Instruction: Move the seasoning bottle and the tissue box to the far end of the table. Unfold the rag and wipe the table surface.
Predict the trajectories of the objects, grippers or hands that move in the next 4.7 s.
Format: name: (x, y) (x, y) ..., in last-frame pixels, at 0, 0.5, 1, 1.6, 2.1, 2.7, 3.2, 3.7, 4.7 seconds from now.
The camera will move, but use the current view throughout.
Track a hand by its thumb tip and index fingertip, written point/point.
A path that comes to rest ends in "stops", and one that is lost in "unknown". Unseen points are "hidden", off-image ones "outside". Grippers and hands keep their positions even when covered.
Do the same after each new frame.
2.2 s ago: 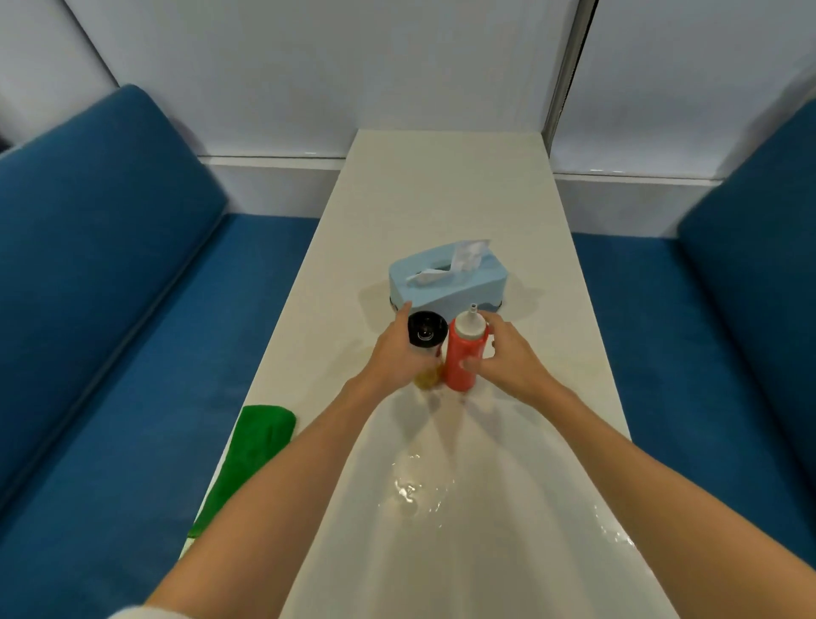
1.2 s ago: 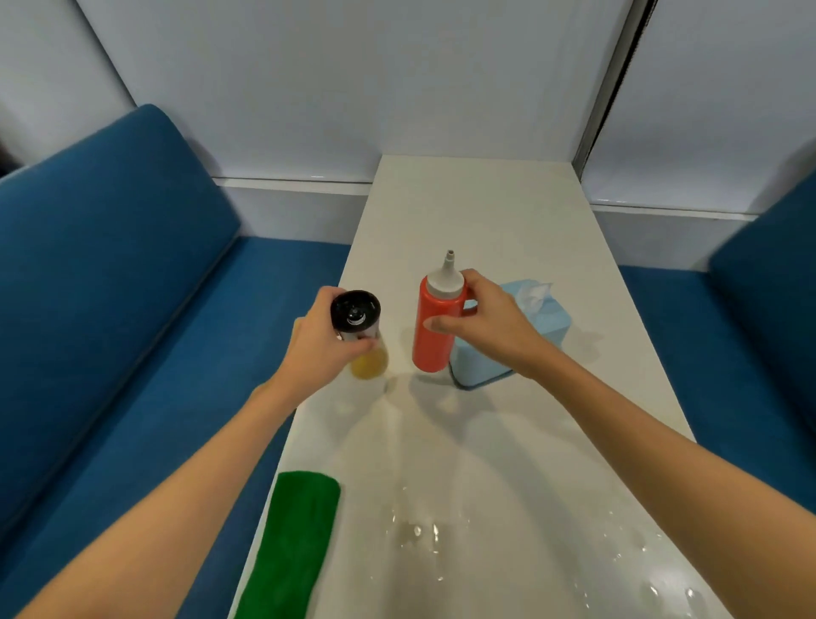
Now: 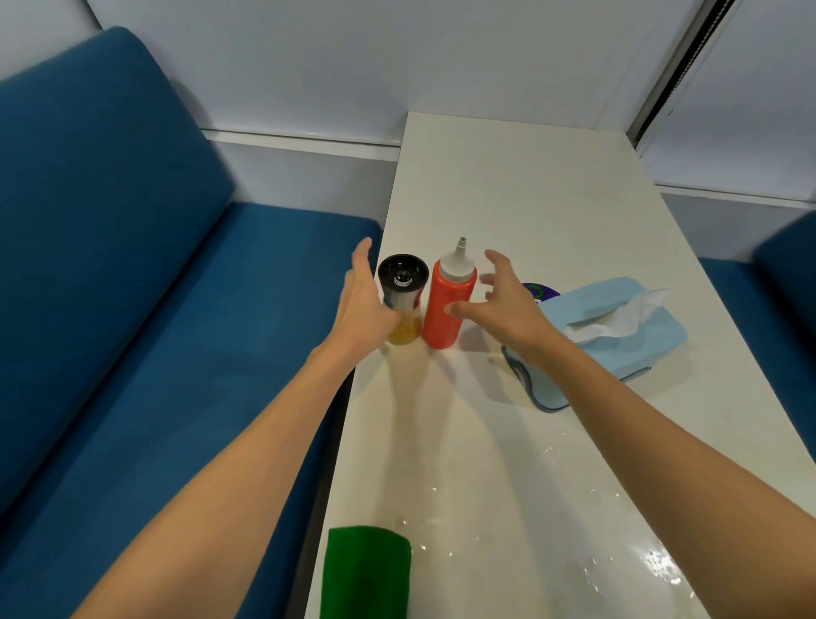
folded green rag: (366, 582) (366, 582) outside outside (790, 480) (665, 441) (658, 475) (624, 489) (636, 468)
left hand: (406, 307)/(369, 239) (357, 454)/(346, 421) (389, 614)/outside (540, 585)/(517, 539) (761, 427)/(706, 411) (553, 399)/(533, 401) (495, 433)/(469, 398) stops
right hand: (448, 305)/(485, 252) (422, 478)/(406, 436) outside/(419, 576) (558, 598)/(535, 538) (788, 440)/(756, 405) (630, 472)/(610, 420) (627, 491)/(602, 471) (587, 491)/(563, 458) (593, 457)/(573, 420)

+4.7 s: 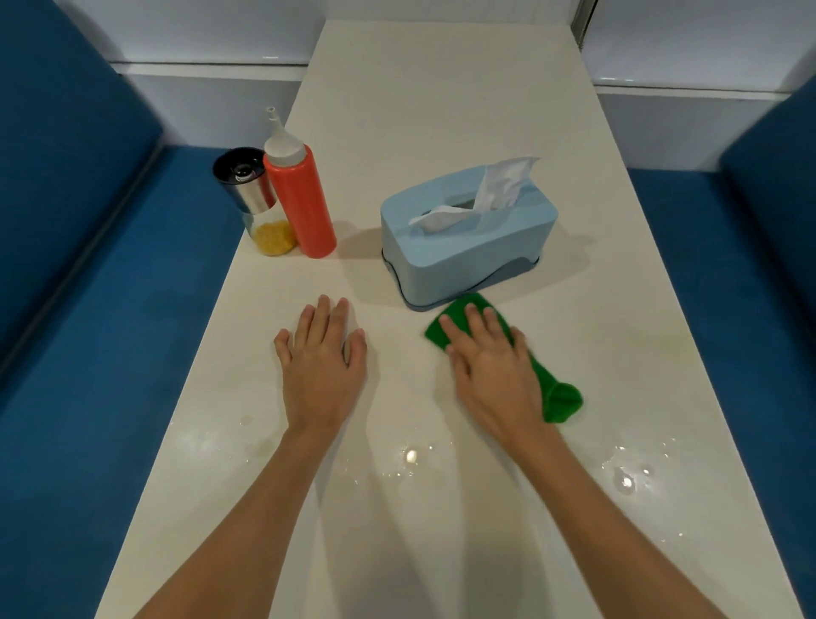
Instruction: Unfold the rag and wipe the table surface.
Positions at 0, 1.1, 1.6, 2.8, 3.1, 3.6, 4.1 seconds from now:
folded green rag: (501, 359) (469, 377) (479, 396) (431, 390) (364, 346) (381, 355) (376, 381)
left hand: (354, 332)/(340, 304) (293, 373)/(288, 342) (290, 383)/(285, 348) (282, 385)/(282, 348) (262, 388)/(260, 345) (207, 436)/(202, 401) (209, 436)/(198, 396)
right hand: (456, 350)/(448, 319) (424, 376)/(405, 349) (441, 400)/(414, 377) (394, 416)/(363, 395) (317, 360)/(297, 328) (340, 364)/(312, 340) (343, 407)/(308, 393)

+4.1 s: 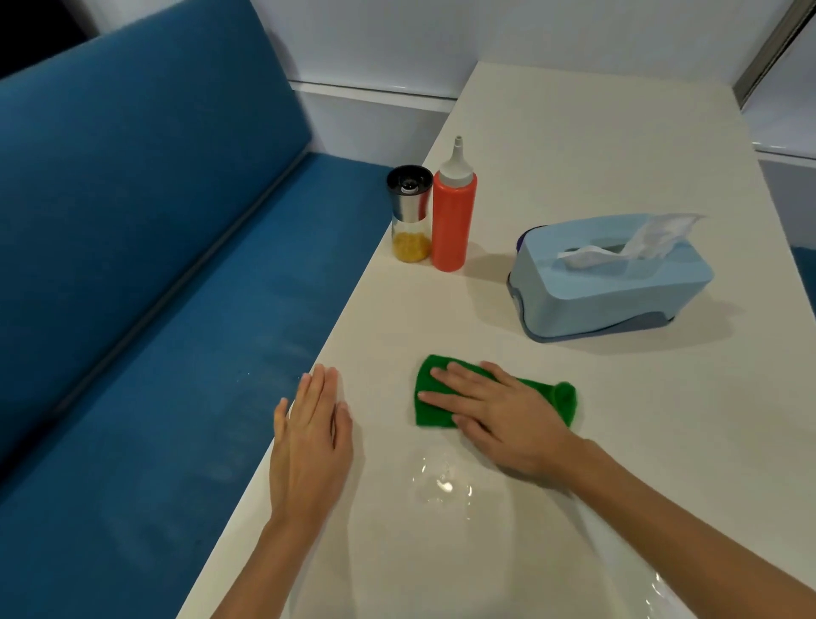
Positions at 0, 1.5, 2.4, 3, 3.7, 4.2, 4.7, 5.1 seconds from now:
folded green rag: (491, 397) (462, 348) (414, 357) (528, 396) (604, 429) (649, 404) (637, 400) (712, 452)
left hand: (335, 406)/(329, 369) (326, 409)/(316, 371) (326, 408)/(318, 373) (321, 413)/(321, 395) (647, 419)/(610, 380) (695, 395)/(655, 363) (686, 393)/(660, 350) (754, 450)/(760, 411)
right hand: (457, 413)/(423, 392) (424, 350)/(404, 324) (372, 356)/(362, 327) (483, 383)/(481, 344) outside outside outside outside

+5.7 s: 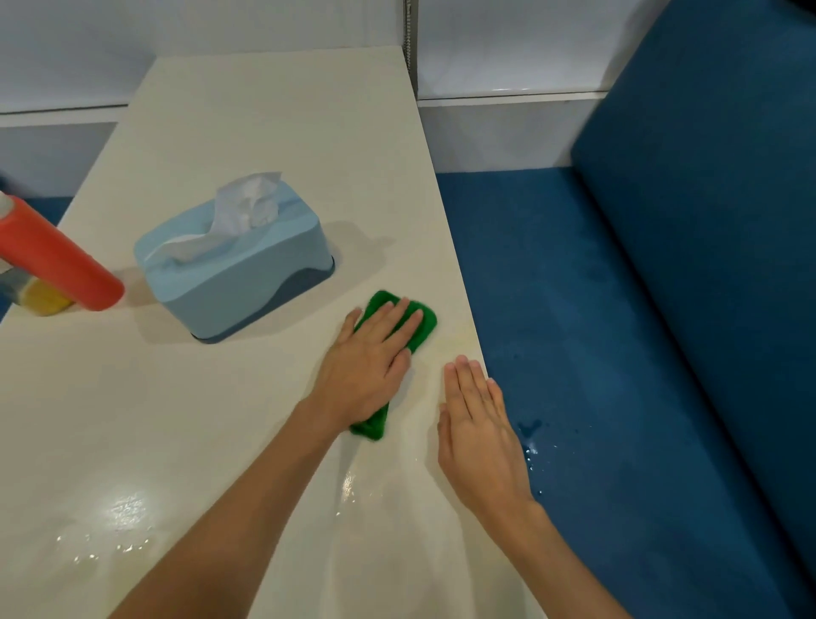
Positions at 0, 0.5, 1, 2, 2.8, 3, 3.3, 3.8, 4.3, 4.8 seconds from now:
folded green rag: (383, 362) (392, 337) (360, 344) (406, 302) (438, 304) (416, 391) (453, 330) (462, 407) (396, 351) (422, 316)
left hand: (404, 349)/(414, 313) (422, 319)/(411, 286) (389, 323)/(379, 289) (310, 369)/(311, 333) (312, 369)/(312, 333) (311, 370)/(311, 333) (311, 370)/(312, 334) (297, 380)/(291, 331) (244, 396)/(231, 353) (245, 397)/(231, 353)
right hand: (453, 396)/(458, 371) (453, 405)/(458, 374) (461, 419)/(461, 393) (383, 292)/(379, 261) (412, 296)/(420, 259) (380, 389)/(364, 352) (438, 324)/(423, 298) (445, 398)/(428, 385) (354, 340)/(354, 307) (395, 301)/(391, 273)

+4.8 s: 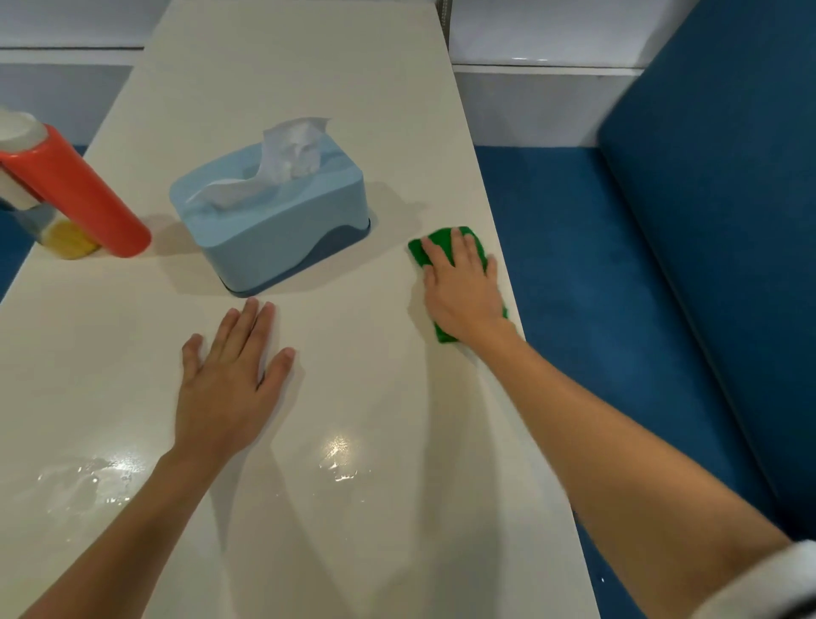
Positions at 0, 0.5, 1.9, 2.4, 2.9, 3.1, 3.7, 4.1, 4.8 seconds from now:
folded green rag: (459, 283) (475, 314) (438, 387) (328, 393) (407, 330) (320, 386) (348, 357) (354, 430) (285, 487)
left hand: (284, 352)/(266, 308) (284, 354)/(267, 310) (192, 403)/(193, 361) (191, 404)/(191, 360) (189, 403)/(191, 359) (190, 404)/(189, 359) (186, 404)/(186, 359) (111, 456)/(114, 405) (108, 457)/(111, 404)
right hand: (433, 266)/(429, 237) (452, 305)/(433, 276) (405, 385)/(371, 358) (287, 386)/(264, 354) (377, 312)/(383, 274) (279, 374)/(269, 334) (316, 340)/(332, 297) (314, 422)/(292, 383) (245, 496)/(216, 451)

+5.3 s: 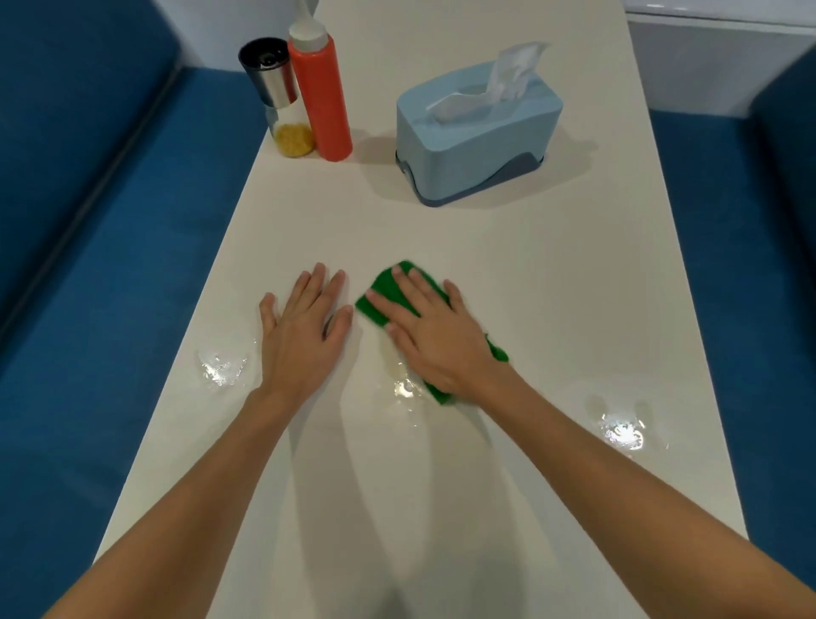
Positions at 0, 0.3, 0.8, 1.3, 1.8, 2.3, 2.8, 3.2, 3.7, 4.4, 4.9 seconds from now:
folded green rag: (431, 332) (503, 338) (381, 349) (389, 310) (384, 328) (343, 289) (265, 298) (333, 353) (267, 276) (237, 292) (214, 317)
left hand: (343, 308)/(338, 273) (302, 322)/(298, 288) (291, 326)/(289, 290) (305, 282)/(289, 245) (409, 313)/(394, 286) (363, 262)/(341, 230) (293, 275)/(278, 241) (362, 346)/(367, 304) (290, 252)/(273, 228) (261, 267)/(243, 239) (231, 291)/(209, 258)
right hand: (393, 323)/(375, 290) (469, 332)/(439, 308) (343, 347)/(319, 315) (366, 290)/(351, 255) (427, 270)/(435, 238) (419, 281)/(432, 242) stops

